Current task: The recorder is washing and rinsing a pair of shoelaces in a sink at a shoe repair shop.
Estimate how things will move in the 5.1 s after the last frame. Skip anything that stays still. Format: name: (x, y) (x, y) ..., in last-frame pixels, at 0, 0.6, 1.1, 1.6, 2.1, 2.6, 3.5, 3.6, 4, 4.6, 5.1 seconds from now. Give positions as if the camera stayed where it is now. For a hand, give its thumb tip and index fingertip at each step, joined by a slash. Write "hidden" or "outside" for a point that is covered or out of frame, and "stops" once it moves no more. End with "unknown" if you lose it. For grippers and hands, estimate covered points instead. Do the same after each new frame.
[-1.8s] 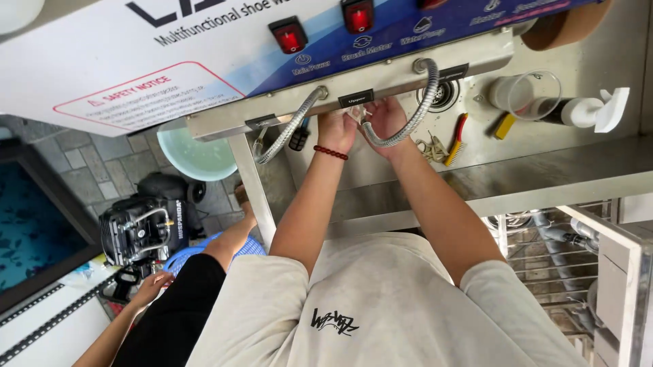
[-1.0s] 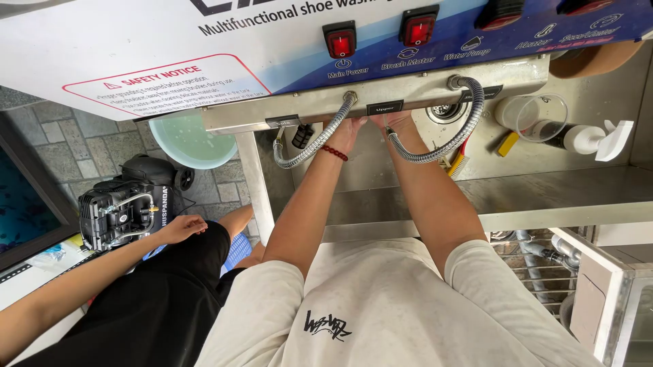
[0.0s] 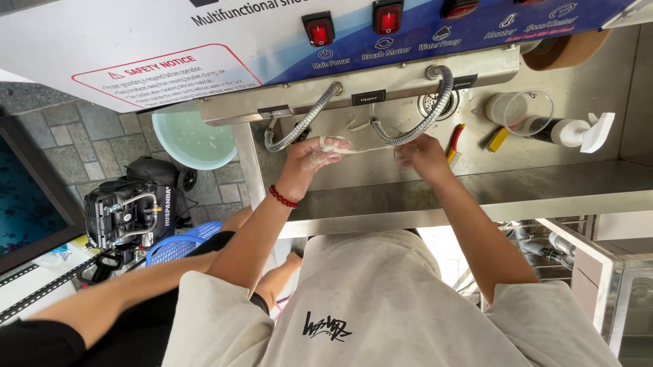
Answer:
cream flat shoelace: (345, 149) (363, 167) (386, 165) (390, 162) (369, 176) (324, 179) (312, 177) (312, 177) (318, 176) (309, 168) (289, 172)
left hand: (330, 151)/(341, 145) (336, 161)/(340, 155) (369, 177)/(377, 172) (370, 193)/(370, 189) (349, 207)/(354, 209) (324, 191)/(332, 187) (268, 160)/(268, 154) (265, 158)/(266, 151) (251, 149)/(252, 141) (213, 141)/(212, 134) (179, 150)/(181, 139)
right hand: (397, 145)/(398, 137) (363, 178)/(358, 174) (414, 149)/(408, 148) (413, 138)/(408, 117) (409, 148)/(407, 131) (344, 186)/(330, 174) (350, 189)/(349, 198) (353, 189)/(351, 199) (367, 190)/(363, 197) (397, 189)/(394, 193) (403, 194)/(399, 197)

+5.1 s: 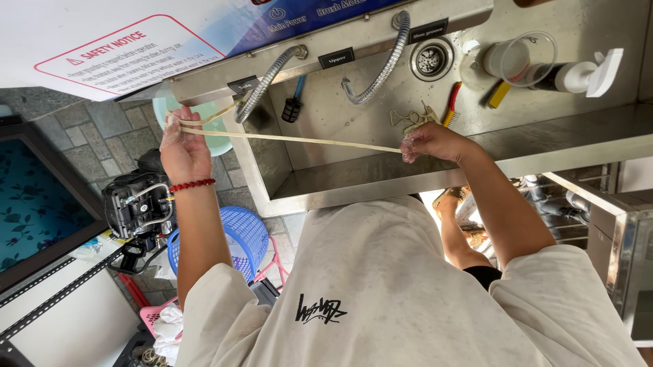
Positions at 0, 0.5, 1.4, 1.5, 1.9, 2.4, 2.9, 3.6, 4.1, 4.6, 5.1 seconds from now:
cream flat shoelace: (286, 138) (274, 152) (218, 160) (213, 158) (193, 160) (176, 165) (174, 173) (211, 181) (366, 130) (488, 135) (490, 149)
left hand: (173, 123)/(174, 113) (248, 148)/(249, 138) (73, 150)/(83, 142) (56, 151)/(70, 142) (11, 157)/(26, 154) outside outside (14, 214)/(20, 222) (202, 170)/(200, 168) (359, 143)/(347, 128) (434, 162)/(435, 125)
right hand: (409, 151)/(405, 154) (308, 166)/(294, 139) (332, 165)/(338, 176) (334, 165)/(339, 175) (340, 161)/(346, 170) (361, 155)/(364, 162) (373, 152)/(373, 160) (418, 136)/(423, 144) (547, 96)/(536, 103) (595, 133)/(567, 144) (547, 160)/(528, 172)

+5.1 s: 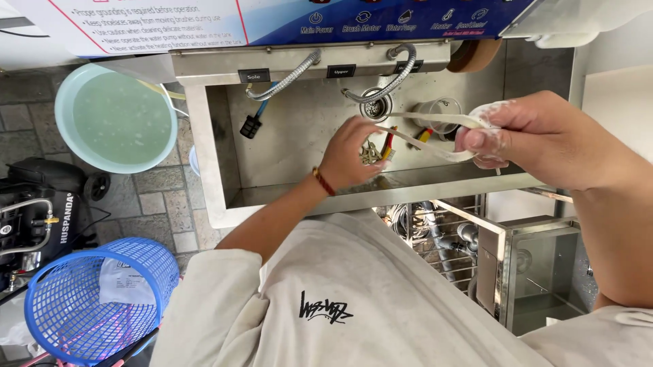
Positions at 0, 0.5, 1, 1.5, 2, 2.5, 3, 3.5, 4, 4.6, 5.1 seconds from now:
cream flat shoelace: (441, 138) (396, 148) (376, 156) (315, 176) (276, 177) (275, 154) (332, 143) (321, 147) (324, 142) (335, 138) (329, 136)
left hand: (381, 171)/(385, 139) (314, 127)/(335, 120) (295, 107)/(314, 103) (305, 141)/(321, 149) (276, 154)/(294, 166) (175, 124)/(193, 122) (255, 92)/(277, 90) (255, 81)/(276, 69) (260, 104)/(266, 105) (235, 122)/(249, 125) (218, 129)/(226, 134)
right hand: (477, 142)/(464, 154) (479, 166)/(467, 176) (448, 196)/(441, 198) (351, 187)/(358, 187) (308, 178)/(302, 176) (357, 167)/(352, 166) (372, 180)/(368, 188) (344, 189)/(347, 197) (376, 158)/(377, 160) (420, 141)/(414, 145) (431, 140)/(421, 144)

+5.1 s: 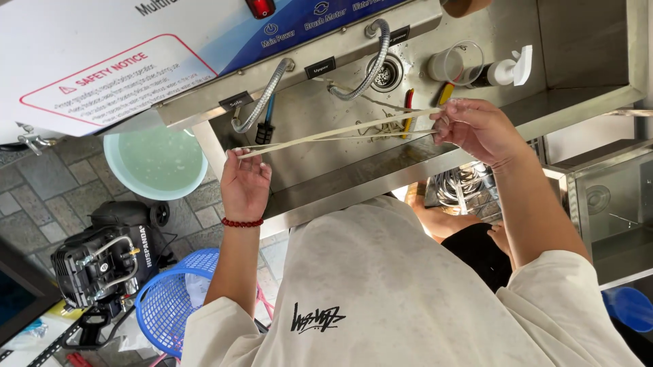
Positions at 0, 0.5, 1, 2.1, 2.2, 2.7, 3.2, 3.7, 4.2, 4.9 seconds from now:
cream flat shoelace: (337, 134) (284, 177) (348, 155) (310, 109) (310, 108) (308, 100) (307, 98) (313, 103) (310, 116) (309, 104)
left hand: (228, 154)/(237, 156) (278, 167)/(281, 166) (367, 165)/(369, 148) (312, 112)/(321, 113) (311, 108)/(320, 109) (307, 102)/(311, 97) (305, 92)/(308, 79) (312, 109)/(310, 89) (312, 117)/(313, 104) (312, 103)/(316, 91)
right hand: (450, 109)/(440, 116) (419, 133)/(406, 113) (373, 150)/(358, 136) (332, 55)/(321, 56) (335, 55)/(322, 54) (339, 41)/(314, 37) (345, 41)/(318, 33) (329, 60)/(322, 61) (322, 99)/(318, 112) (315, 87)/(314, 88)

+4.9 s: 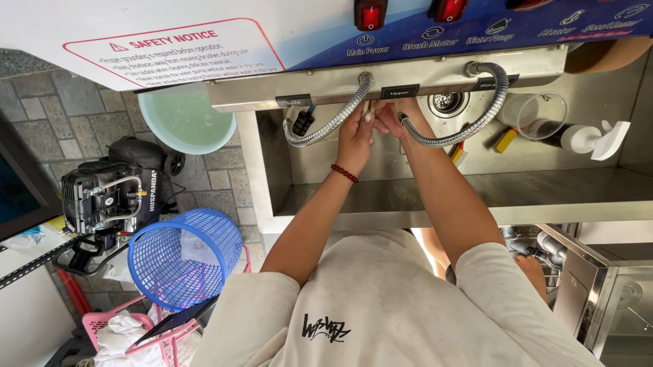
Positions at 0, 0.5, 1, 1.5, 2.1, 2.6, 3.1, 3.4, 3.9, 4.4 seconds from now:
cream flat shoelace: (367, 113) (372, 120) (370, 107) (368, 119) (375, 118) (370, 122) (373, 120) (374, 119) (376, 120) (371, 132)
left hand: (371, 114)/(378, 101) (372, 101)/(383, 109) (370, 109)/(379, 107) (370, 98)/(379, 102) (363, 99)/(364, 108) (345, 87)/(350, 85) (347, 90)/(352, 84) (354, 90)/(356, 87) (339, 81)/(350, 76) (357, 93)/(358, 83)
right hand: (380, 98)/(378, 99) (396, 76)/(385, 82) (386, 99)/(384, 94) (405, 68)/(380, 73) (371, 119)/(367, 130) (366, 129)/(363, 138) (372, 131)/(365, 139) (371, 136)/(365, 138) (373, 129)/(369, 136) (370, 151)/(365, 158)

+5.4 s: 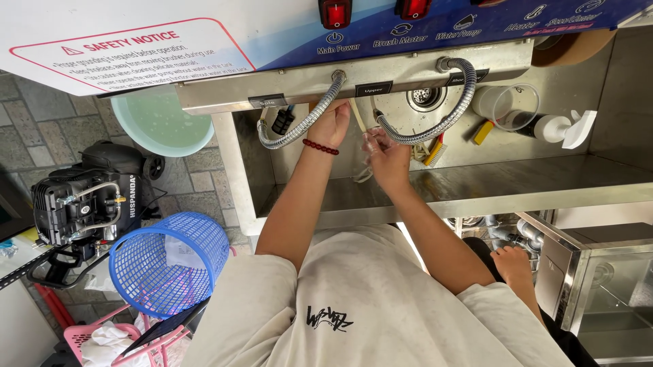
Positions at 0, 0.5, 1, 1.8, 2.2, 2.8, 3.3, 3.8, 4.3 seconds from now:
cream flat shoelace: (361, 124) (358, 118) (359, 123) (352, 117) (349, 106) (353, 109) (355, 114) (350, 117) (351, 122)
left hand: (343, 95)/(339, 88) (341, 93)/(339, 83) (338, 90)/(337, 86) (354, 131)/(346, 122) (352, 111)/(354, 104) (347, 99)/(356, 99) (345, 94)/(349, 94) (341, 95)/(347, 95) (306, 83)/(318, 73)
right hand: (363, 138)/(366, 133) (357, 129)/(356, 130) (365, 136)/(365, 133) (352, 108)/(348, 111) (352, 97)/(349, 99) (353, 105)/(351, 95) (356, 107)/(358, 104) (352, 117)/(352, 117) (351, 131)/(343, 144)

